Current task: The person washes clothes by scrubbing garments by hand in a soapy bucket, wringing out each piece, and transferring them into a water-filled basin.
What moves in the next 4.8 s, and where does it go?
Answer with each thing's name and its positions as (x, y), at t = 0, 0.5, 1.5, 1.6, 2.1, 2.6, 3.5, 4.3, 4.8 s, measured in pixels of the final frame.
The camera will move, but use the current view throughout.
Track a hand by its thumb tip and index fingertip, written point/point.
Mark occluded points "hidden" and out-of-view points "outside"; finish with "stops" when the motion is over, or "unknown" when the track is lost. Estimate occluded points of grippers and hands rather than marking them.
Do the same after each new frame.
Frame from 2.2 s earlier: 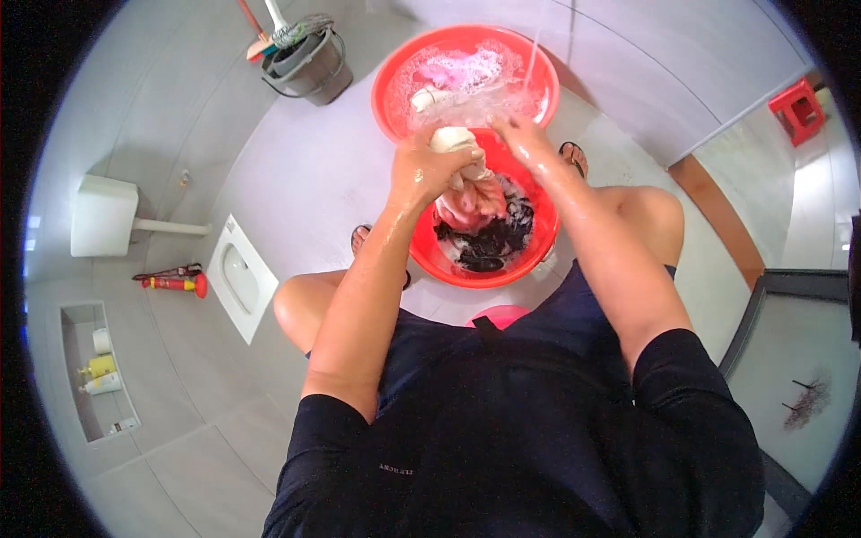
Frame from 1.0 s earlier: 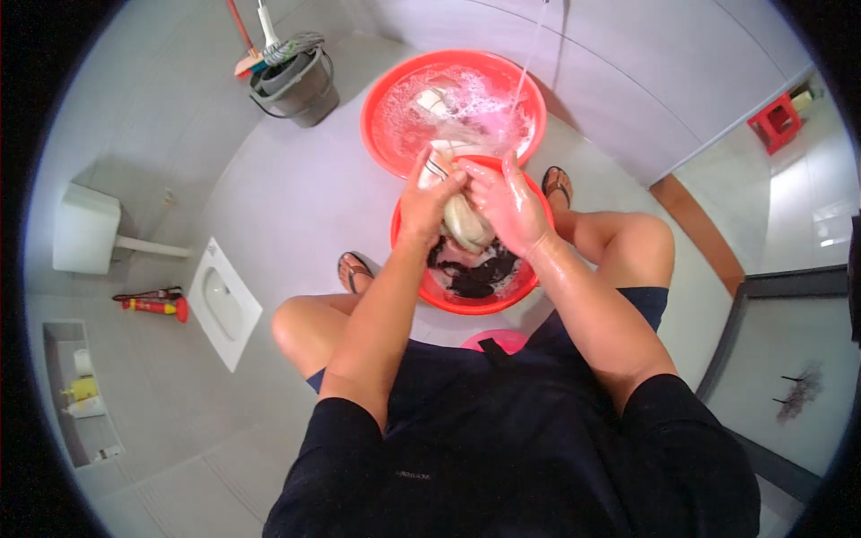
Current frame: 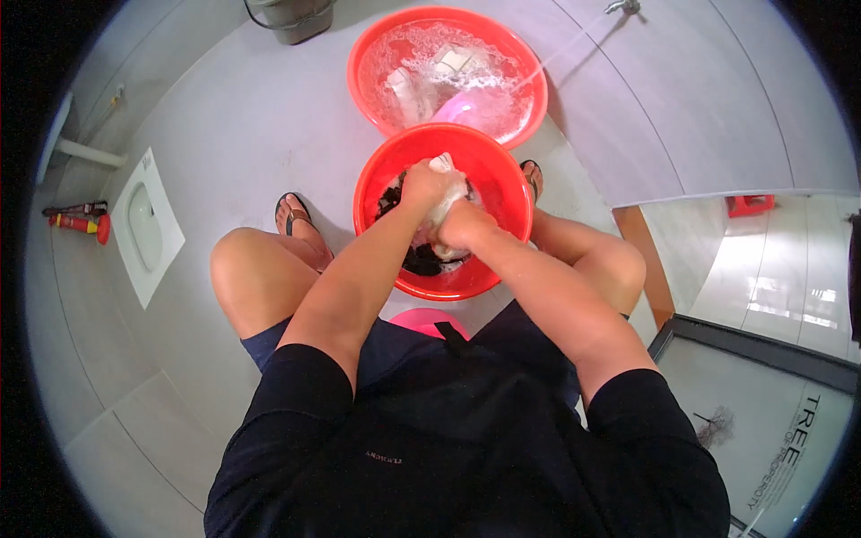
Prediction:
cream white garment: (448, 198) (488, 230) (439, 212) (451, 197) (457, 116) stops
dark gray garment: hidden hidden (456, 185) (454, 183) (444, 177) (433, 196) (514, 153) (446, 186) (456, 199)
left hand: (458, 173)/(452, 172) (457, 111)/(465, 112) (450, 158)/(424, 149) (443, 136)/(422, 137) (410, 138)/(411, 144) (405, 169)/(404, 171) (443, 125)/(449, 136) (423, 122)/(432, 125) (443, 140)/(465, 155)
right hand: (430, 240)/(445, 220) (507, 165)/(474, 168) (431, 225)/(465, 203) (445, 202)/(468, 184) (455, 180)/(467, 179) (423, 229)/(433, 216) (584, 128)/(579, 116) (485, 179)/(480, 158) (461, 191)/(459, 158)

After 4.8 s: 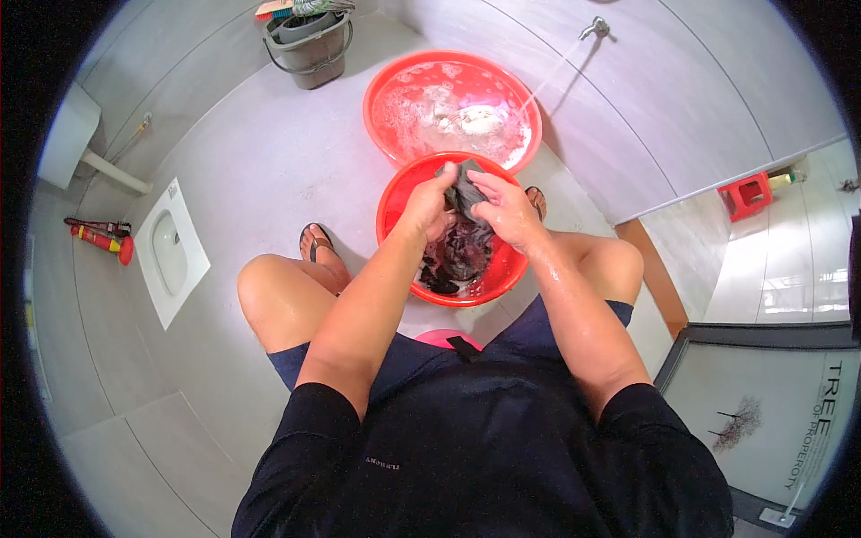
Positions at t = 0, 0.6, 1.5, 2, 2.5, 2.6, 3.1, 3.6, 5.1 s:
dark gray garment: (465, 215) (439, 193) (481, 207) (469, 202) (468, 180) (450, 178) (461, 192) (468, 218) (418, 249)
left hand: (450, 163)/(471, 177) (405, 134)/(441, 140) (454, 184)/(452, 169) (436, 161)/(422, 144) (450, 152)/(451, 141) (426, 131)/(431, 128) (382, 168)/(390, 144) (402, 198)/(406, 192) (421, 228)/(412, 216)
right hand: (469, 205)/(465, 178) (470, 226)/(476, 214) (491, 163)/(490, 150) (517, 157)/(503, 160) (499, 171)/(499, 141) (505, 192)/(504, 162) (548, 178)/(558, 163) (529, 187)/(530, 177) (424, 225)/(427, 229)

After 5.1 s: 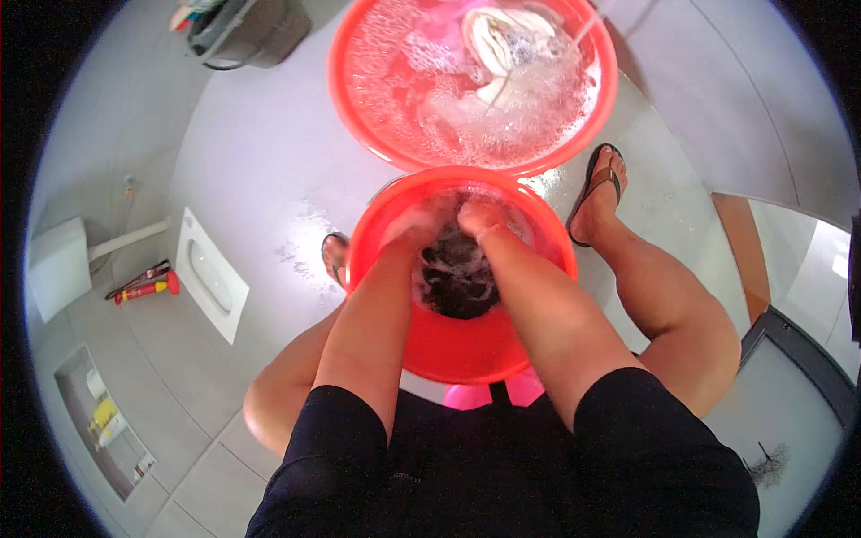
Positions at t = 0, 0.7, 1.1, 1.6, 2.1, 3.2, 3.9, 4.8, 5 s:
dark gray garment: (456, 242) (401, 269) (443, 241) (443, 220) (440, 235) (410, 243) (345, 242) (343, 227) (301, 211)
left hand: (453, 225)/(441, 204) (256, 215)/(300, 213) (378, 152)/(416, 145) (395, 122)/(424, 112) (384, 121)/(428, 135) (339, 146)/(385, 148) (257, 138)/(291, 127) (255, 165)/(283, 163) (176, 174)/(200, 176)
right hand: (460, 208)/(467, 206) (405, 171)/(403, 149) (355, 141)/(379, 146) (356, 126)/(362, 139) (376, 103)/(400, 114) (316, 199)/(335, 212) (299, 189)/(315, 185) (329, 183)/(349, 173) (374, 191)/(377, 162)

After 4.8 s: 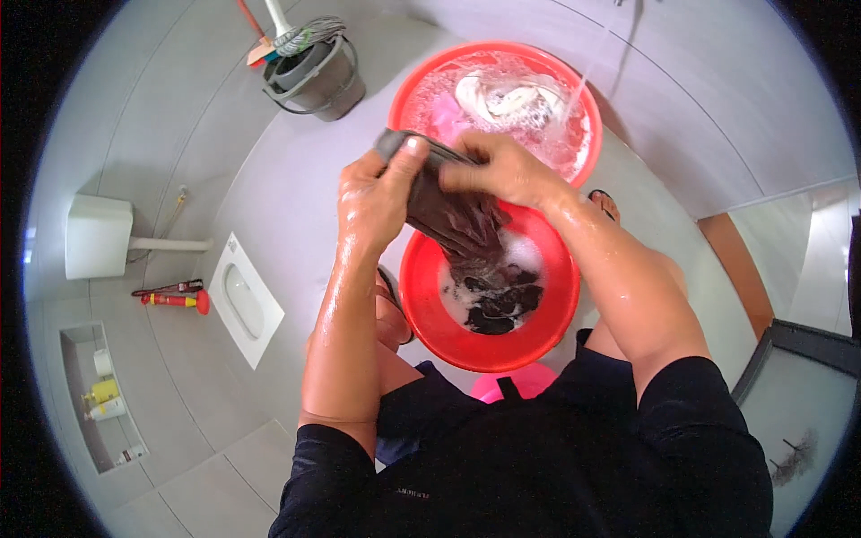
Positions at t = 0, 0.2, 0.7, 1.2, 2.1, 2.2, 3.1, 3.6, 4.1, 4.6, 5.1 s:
dark gray garment: (449, 202) (411, 195) (475, 210) (427, 200) (442, 183) (436, 165) (445, 156) (458, 175) (468, 228) (445, 196) (444, 189)
left hand: (412, 142)/(414, 155) (326, 142)/(332, 156) (441, 155)/(454, 151) (387, 140)/(394, 142) (439, 167)/(458, 174) (445, 149)/(470, 166) (521, 202)/(516, 186) (466, 234)/(474, 225) (457, 208)/(456, 208) (393, 172)/(416, 165) (445, 176)/(455, 185)
right hand: (451, 167)/(447, 176) (464, 190)/(462, 175) (439, 141)/(450, 148) (427, 175)/(434, 167) (417, 183)/(431, 194) (430, 141)/(445, 141) (427, 174)/(444, 162) (449, 162)/(458, 158) (456, 195)/(462, 183) (458, 165)/(443, 137) (423, 190)/(441, 184)

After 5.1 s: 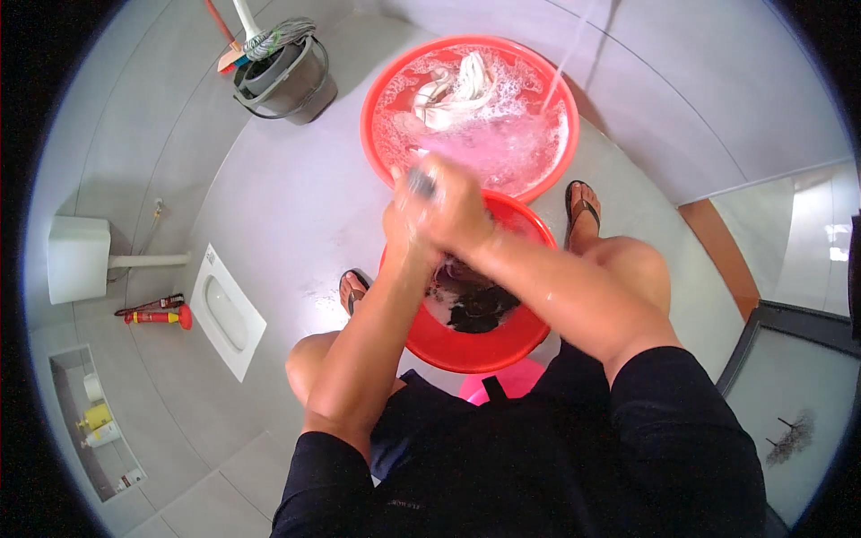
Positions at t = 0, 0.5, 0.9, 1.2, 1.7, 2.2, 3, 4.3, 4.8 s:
dark gray garment: (424, 187) (424, 205) (458, 224) (377, 225) (430, 209) (410, 209) (382, 185) (449, 248) (449, 285)
left hand: (424, 173)/(434, 183) (371, 174)/(385, 174) (387, 185)/(408, 172) (372, 196)/(392, 192) (431, 204)/(430, 198) (360, 164)/(396, 161) (332, 143)/(361, 138) (404, 214)/(440, 220) (428, 260)/(445, 251)
right hand: (402, 189)/(420, 182) (463, 203)/(463, 184) (376, 221)/(387, 202) (358, 227)/(374, 211) (421, 184)/(439, 163) (407, 175)/(394, 166) (402, 224)/(402, 194) (438, 238)/(434, 206) (410, 263)/(425, 253)

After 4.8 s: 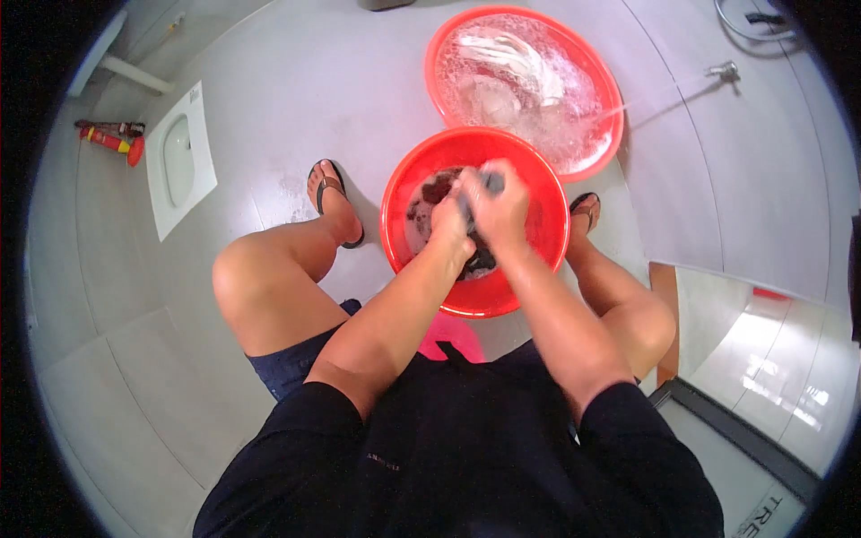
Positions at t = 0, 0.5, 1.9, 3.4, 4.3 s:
dark gray garment: (474, 218) (486, 201) (469, 246) (444, 215) (443, 209)
left hand: (454, 187)/(474, 187) (511, 188)/(503, 206) (444, 210)/(431, 214) (442, 186)/(460, 185) (466, 227)/(458, 205)
right hand: (467, 176)/(481, 176) (497, 245)/(522, 212) (476, 221)/(485, 222) (443, 230)/(457, 217) (474, 216)/(476, 217)

